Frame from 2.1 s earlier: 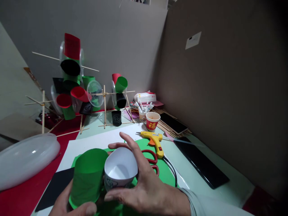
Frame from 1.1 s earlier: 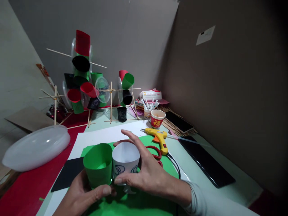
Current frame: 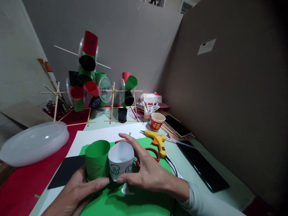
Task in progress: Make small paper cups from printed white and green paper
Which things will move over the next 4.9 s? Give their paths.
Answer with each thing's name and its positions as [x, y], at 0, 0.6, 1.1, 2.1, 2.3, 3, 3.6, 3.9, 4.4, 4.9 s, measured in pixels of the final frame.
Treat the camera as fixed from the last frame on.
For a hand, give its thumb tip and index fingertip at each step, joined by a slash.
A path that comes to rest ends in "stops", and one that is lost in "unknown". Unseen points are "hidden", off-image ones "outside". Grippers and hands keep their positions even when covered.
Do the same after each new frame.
green paper cup: [97, 160] [92, 154] [93, 156] [96, 156] [95, 157] [100, 176] [97, 184] [96, 188] [95, 190] [100, 189]
white printed paper cup: [121, 160] [112, 153] [113, 154] [120, 124] [118, 127] stops
left hand: [112, 174]/[99, 155] [105, 166]/[100, 149] [107, 170]/[96, 148] [102, 168]/[104, 158] [102, 168]/[104, 157] [102, 187]/[103, 161] [103, 175]/[102, 156] [103, 174]/[103, 153] [104, 169]/[106, 152] [88, 188]/[105, 161]
right hand: [112, 189]/[119, 134] [118, 169]/[114, 142] [117, 170]/[114, 160] [122, 126]/[123, 126] [117, 128]/[118, 123] [94, 181]/[107, 143] [103, 172]/[101, 160] [104, 172]/[96, 162] [108, 169]/[108, 161] [114, 169]/[111, 162]

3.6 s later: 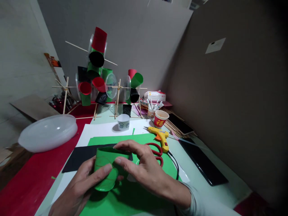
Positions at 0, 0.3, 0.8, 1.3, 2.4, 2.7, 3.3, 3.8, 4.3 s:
green paper cup: [108, 169] [107, 172] [107, 174] [111, 173] [112, 171] [112, 169] [108, 162] [113, 163] [113, 172]
left hand: [114, 161]/[109, 147] [114, 161]/[111, 144] [114, 157]/[113, 144] [103, 170]/[113, 151] [114, 165]/[112, 153] [114, 167]/[111, 154] [115, 169]/[113, 144] [118, 176]/[107, 143] [114, 174]/[113, 157]
right hand: [114, 159]/[112, 149] [115, 159]/[107, 150] [118, 156]/[118, 150] [124, 156]/[121, 151] [115, 165]/[122, 142] [116, 167]/[123, 144] [114, 178]/[120, 142] [102, 183]/[115, 133] [112, 173]/[114, 136]

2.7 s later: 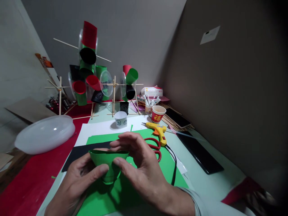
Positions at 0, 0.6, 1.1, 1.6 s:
green paper cup: [108, 165] [105, 159] [110, 160] [110, 167]
left hand: [111, 162]/[108, 151] [111, 165]/[110, 141] [116, 171]/[104, 141] [112, 170]/[111, 153]
right hand: [112, 162]/[119, 140] [110, 173]/[115, 139] [99, 179]/[110, 130] [107, 168]/[109, 133]

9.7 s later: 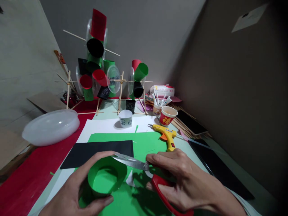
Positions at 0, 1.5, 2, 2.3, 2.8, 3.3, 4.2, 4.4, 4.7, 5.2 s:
green paper cup: [107, 176] [106, 188] [106, 193] [111, 181] [110, 172] [106, 178] [104, 188] [104, 189] [104, 193] [109, 176]
red-handled scissors: [153, 176] [153, 182] [153, 184] [151, 176] [150, 174] [150, 176] [152, 182] [152, 182] [150, 184] [151, 173]
left hand: [112, 190]/[111, 156] [105, 210]/[122, 169] outside/[119, 170] [106, 206]/[114, 155] [112, 184]/[112, 152] [112, 193]/[114, 157] [112, 205]/[119, 167] [109, 213]/[120, 175] outside/[116, 170] [107, 205]/[116, 152]
right hand: [153, 182]/[150, 176] [155, 187]/[150, 183] [154, 189]/[148, 182] [154, 181]/[152, 179] [151, 181]/[150, 178] [151, 184]/[149, 178] [153, 189]/[153, 187] [154, 188]/[153, 186] [150, 193]/[152, 187] [151, 184]/[153, 181]

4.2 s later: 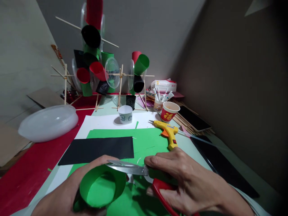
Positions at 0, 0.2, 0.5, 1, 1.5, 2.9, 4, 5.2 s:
green paper cup: [102, 187] [101, 187] [102, 192] [106, 174] [106, 182] [104, 167] [102, 174] [105, 176]
red-handled scissors: [152, 180] [152, 181] [151, 182] [151, 171] [150, 177] [148, 173] [150, 174] [148, 176]
left hand: [110, 205]/[118, 165] [107, 213]/[119, 173] outside/[115, 167] [104, 206]/[115, 149] [106, 215]/[115, 160] [113, 180]/[113, 149] [115, 191]/[116, 152] unknown
right hand: [154, 188]/[153, 185] [154, 186]/[154, 184] [151, 192]/[152, 185] [151, 183]/[154, 179] [146, 191]/[153, 182] [150, 182]/[155, 179] [142, 192]/[147, 172] [146, 187]/[154, 182]

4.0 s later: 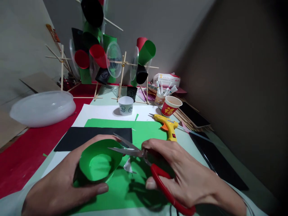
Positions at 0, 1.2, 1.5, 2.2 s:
green paper cup: [101, 161] [104, 163] [104, 163] [103, 168]
right hand: [142, 180]/[147, 162] [145, 176]/[153, 171] [150, 175]/[154, 171] [152, 177]/[161, 173]

